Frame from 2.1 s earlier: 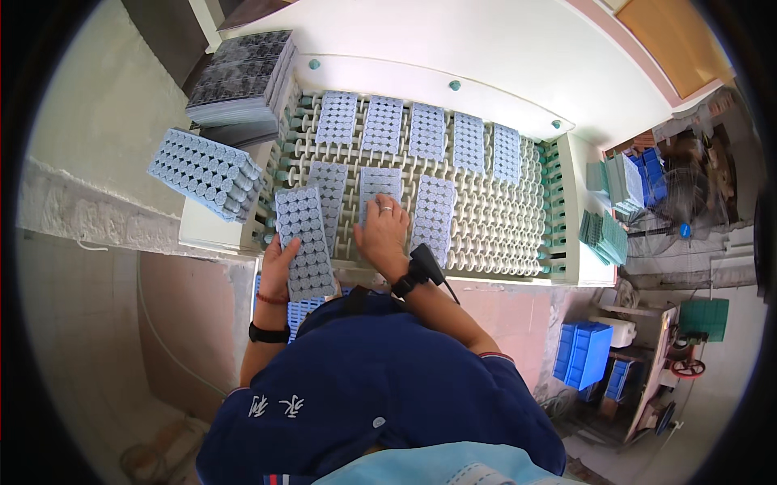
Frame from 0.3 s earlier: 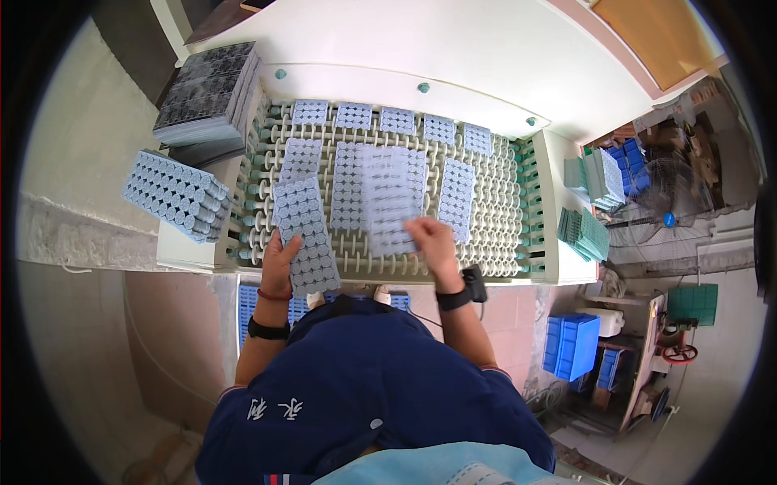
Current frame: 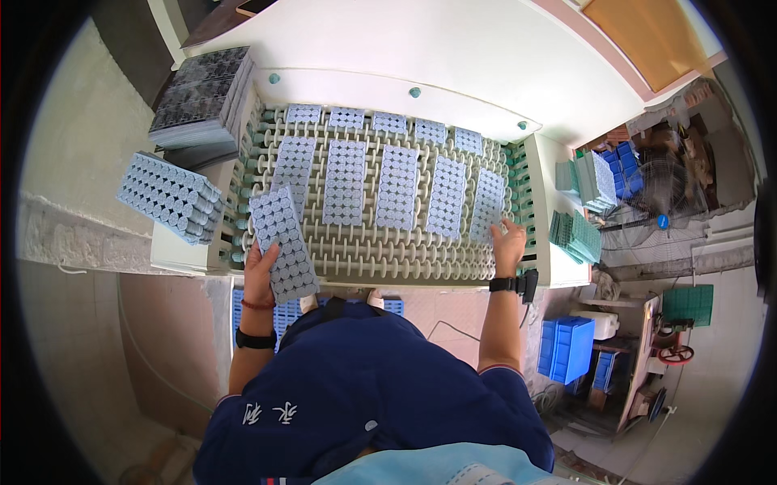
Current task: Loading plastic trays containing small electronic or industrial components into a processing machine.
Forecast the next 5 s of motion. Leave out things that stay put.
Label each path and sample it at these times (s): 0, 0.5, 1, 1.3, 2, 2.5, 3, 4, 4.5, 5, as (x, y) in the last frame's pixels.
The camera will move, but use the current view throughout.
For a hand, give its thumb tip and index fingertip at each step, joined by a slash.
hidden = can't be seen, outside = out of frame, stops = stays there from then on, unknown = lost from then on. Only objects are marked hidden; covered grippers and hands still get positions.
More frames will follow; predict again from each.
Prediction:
first bunch of pale blue perforated panels: (283, 244) (273, 254) (281, 251) (281, 249) (272, 255) (264, 250) (273, 250) (311, 243) (278, 243) (284, 251)
pale blue perforated panel: (345, 182) (338, 166) (329, 143) stops
pale blue perforated panel: (487, 206) (469, 155) stops
pale blue perforated panel: hidden hidden hidden (296, 229) (269, 203) stops
pale blue perforated panel: hidden hidden hidden hidden (261, 254) (330, 185) stops
pale blue perforated panel: hidden hidden hidden hidden hidden (325, 233) (382, 211) (382, 211) (382, 211) (397, 184)
pale blue perforated panel: hidden hidden hidden hidden hidden hidden (433, 230) (426, 200) stops
pale blue perforated panel: hidden hidden hidden hidden hidden hidden hidden (316, 245) (487, 213) (484, 161)
left hand: (277, 249)/(278, 233) (253, 259)/(262, 242) (269, 256)/(274, 240) (263, 249)/(274, 234) (266, 260)/(269, 244) (260, 255)/(259, 242) (256, 255)/(264, 239) (293, 239)/(308, 231) (260, 244)/(272, 235) (258, 256)/(276, 244)
right hand: (496, 230)/(506, 226) (320, 216)/(320, 196) (313, 235)/(315, 236) (345, 247)/(346, 252) (306, 257)/(308, 261) (380, 239)/(384, 246) (457, 242)/(466, 243) (339, 275)/(341, 277) (495, 238)/(503, 234) (390, 221)/(395, 202)

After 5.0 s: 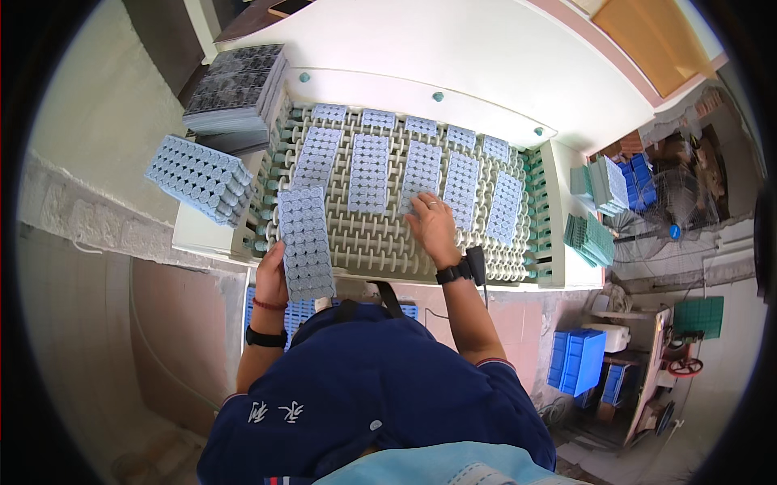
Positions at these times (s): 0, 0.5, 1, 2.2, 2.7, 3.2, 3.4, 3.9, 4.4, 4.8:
pale blue perforated panel: (421, 177) (421, 152) (421, 152) (421, 152) (421, 152) (421, 152) (421, 152) hidden hidden hidden
pale blue perforated panel: hidden hidden hidden (355, 224) (364, 136) stops
pale blue perforated panel: hidden hidden hidden (421, 228) (423, 220) (408, 208) (406, 203) (412, 143) stops
pale blue perforated panel: hidden hidden hidden (448, 233) (460, 225) (458, 215) (456, 208) hidden hidden hidden
pale blue perforated panel: hidden hidden hidden hidden (484, 229) (497, 164) stops
pale blue perforated panel: hidden hidden hidden hidden hidden hidden (459, 201) (365, 139) (183, 168) hidden
left hand: (280, 246)/(298, 235) (285, 249)/(295, 241) (308, 242)/(314, 238) (341, 275)/(356, 252) (411, 285)/(432, 258) (396, 274)/(411, 247) (394, 271)/(405, 240) (341, 289)/(334, 257) (307, 286)/(300, 259) (314, 289)/(313, 264)
right hand: (410, 220)/(415, 201) (358, 222)/(364, 205) (346, 254)/(347, 261) (465, 244)/(465, 250) (499, 239)/(499, 246) (452, 232)/(473, 217) (442, 227)/(458, 212) (386, 189)/(395, 168) (206, 207)/(203, 149) (229, 202)/(231, 137)

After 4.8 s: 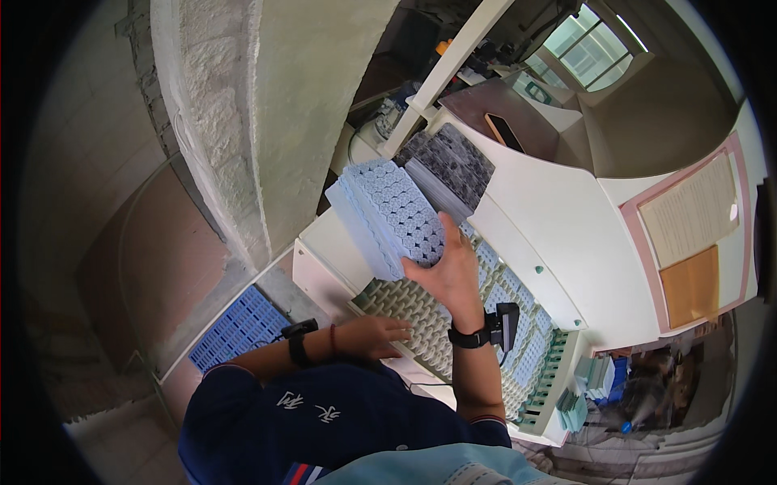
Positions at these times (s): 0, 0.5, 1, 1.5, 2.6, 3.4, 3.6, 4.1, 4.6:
second bunch of pale blue perforated panels: (398, 212) (463, 302) (442, 332) (398, 313) (400, 319) (403, 314) (403, 319) (409, 322) (410, 337)
pale blue perforated panel: hidden hidden (457, 338) (450, 328) (442, 277) stops
pale blue perforated panel: hidden hidden hidden hidden (463, 327) (491, 317) stops
pale blue perforated panel: hidden hidden hidden hidden hidden (467, 327) (505, 344) (509, 336) (509, 336)
left hand: (397, 360)/(409, 342) (445, 342)/(451, 301) (441, 326)/(448, 321) (386, 308)/(396, 300) (401, 306)/(409, 301) (401, 311)/(409, 306) (403, 313)/(409, 308) (408, 316)/(415, 310) (410, 334)/(411, 321)
right hand: (410, 263)/(448, 218) (458, 346)/(487, 321) (459, 353)/(454, 353) (451, 341)/(446, 344) (475, 347)/(474, 352) (470, 346)/(466, 350) (507, 360)/(504, 363) (497, 388)/(500, 389) (522, 436)/(523, 436)

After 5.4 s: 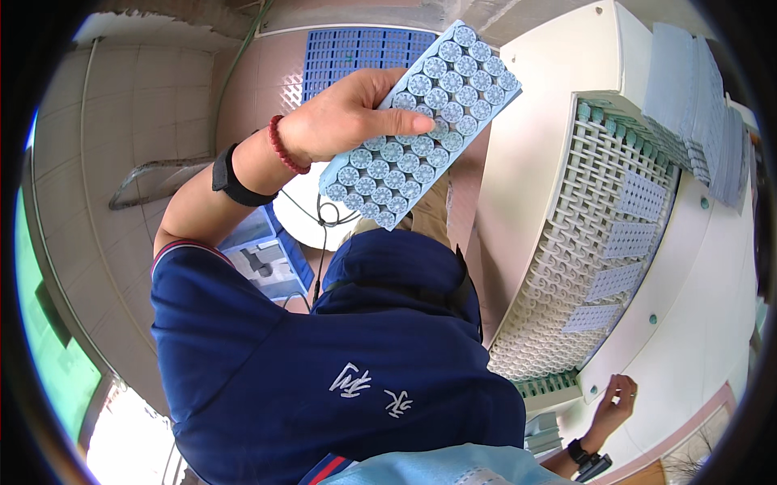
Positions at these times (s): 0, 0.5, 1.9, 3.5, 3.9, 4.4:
second bunch of pale blue perforated panels: (421, 126) (477, 19) (616, 254) (592, 214) (591, 207) (583, 191)
pale blue perforated panel: hidden hidden hidden (593, 365) (634, 370) (634, 370)
left hand: (433, 131)/(451, 109) outside (643, 272)/(625, 268) (609, 196)/(604, 209) (598, 190)/(600, 192) (586, 183)/(590, 185)
right hand: (618, 383)/(620, 382) (643, 380)/(645, 379) (469, 475)/(466, 482) (557, 341)/(563, 348) (580, 278)/(578, 274) (566, 228)/(553, 231)

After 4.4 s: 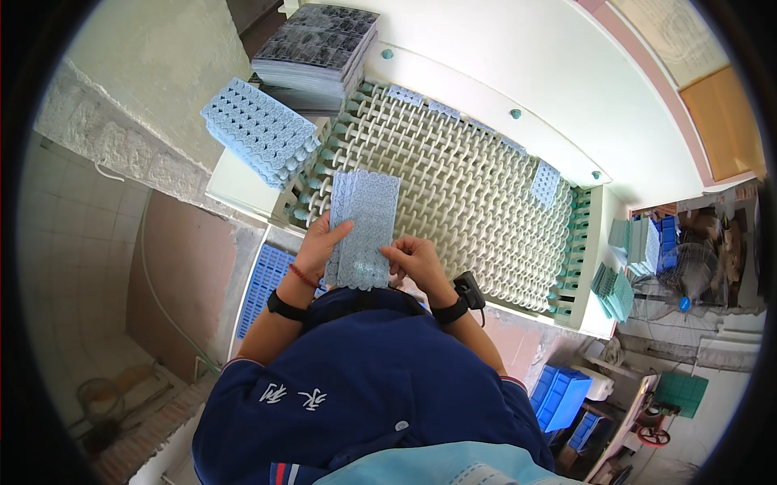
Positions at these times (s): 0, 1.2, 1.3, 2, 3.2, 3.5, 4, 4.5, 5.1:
second bunch of pale blue perforated panels: (359, 229) (352, 232) (354, 229) (362, 221) (352, 224) (335, 225) (350, 224) (343, 225) (333, 229)
pale blue perforated panel: (369, 230) (409, 122) stops
pale blue perforated panel: hidden (364, 233) (368, 230) (491, 159) stops
pale blue perforated panel: hidden hidden hidden hidden (552, 212) (552, 212) (552, 212) (551, 198) (555, 183)
pale blue perforated panel: hidden hidden hidden hidden (555, 241) (539, 237) (379, 224) (365, 226) (405, 197)
left hand: (351, 228)/(357, 216) (343, 223)/(353, 215) (347, 222)/(356, 214) (345, 221)/(357, 205) (330, 225)/(346, 208) (314, 226)/(327, 210) (342, 228)/(351, 211) (331, 230)/(336, 212) (319, 230)/(328, 215)
right hand: (387, 253)/(390, 261) (389, 246)/(391, 248) (382, 252)/(382, 254) (495, 240)/(502, 239) (561, 262)/(561, 264) (541, 262)/(536, 262) (430, 245)/(428, 238) (535, 223)/(544, 216) (415, 235)/(411, 239)

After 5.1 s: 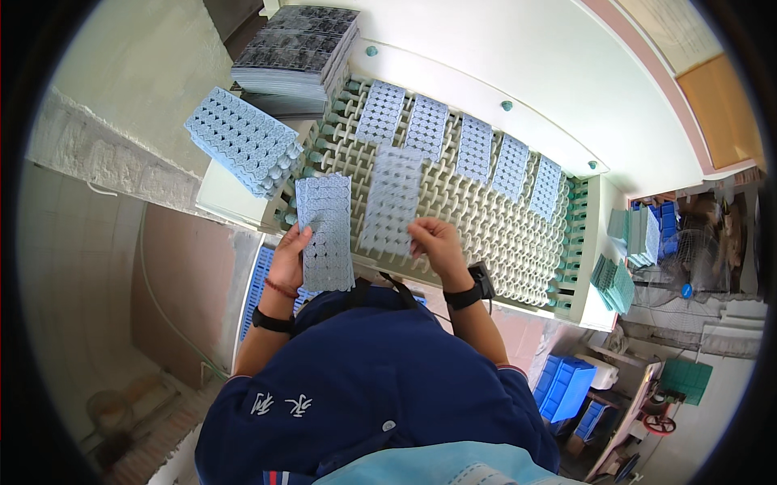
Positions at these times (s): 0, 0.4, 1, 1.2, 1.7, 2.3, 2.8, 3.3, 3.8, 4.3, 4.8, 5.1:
second bunch of pale blue perforated panels: (325, 233) (320, 233) (321, 217) (321, 218) hidden hidden hidden hidden hidden hidden hidden hidden
third bunch of pale blue perforated panels: hidden hidden hidden hidden hidden (241, 133) (241, 133) (241, 133) (241, 131) (350, 203) (346, 220) (322, 237)
pale blue perforated panel: (392, 200) (359, 190) (374, 124) stops
pale blue perforated panel: hidden hidden (405, 201) (428, 190) (428, 190) (428, 190) (435, 166) (419, 143) stops
pale blue perforated panel: hidden hidden (421, 208) (460, 213) (479, 201) (479, 201) (483, 183) (472, 165) stops
pale blue perforated panel: hidden hidden hidden hidden (351, 217) (551, 230) (547, 216) stops
pale blue perforated panel: hidden hidden hidden hidden hidden hidden hidden hidden hidden hidden (450, 209) (371, 191)
left hand: (311, 234)/(319, 219) (298, 237)/(309, 220) (318, 219)/(323, 208) (316, 220)/(322, 208) (325, 217)/(337, 206) (353, 224)/(362, 213) (426, 237)/(432, 206) (415, 254)/(421, 222) (348, 249)/(351, 227) (353, 217)/(364, 190) (327, 216)/(355, 212) (306, 236)/(321, 225)
right hand: (408, 235)/(405, 239) (370, 221)/(367, 222) (431, 227)/(431, 233) (476, 234)/(476, 238) (495, 241)/(499, 240) (558, 251)/(561, 248) (457, 225)/(466, 208) (393, 195)/(417, 154) (273, 176)/(289, 114) (358, 284)/(406, 215) (460, 233)/(455, 238) (379, 214)/(378, 220)

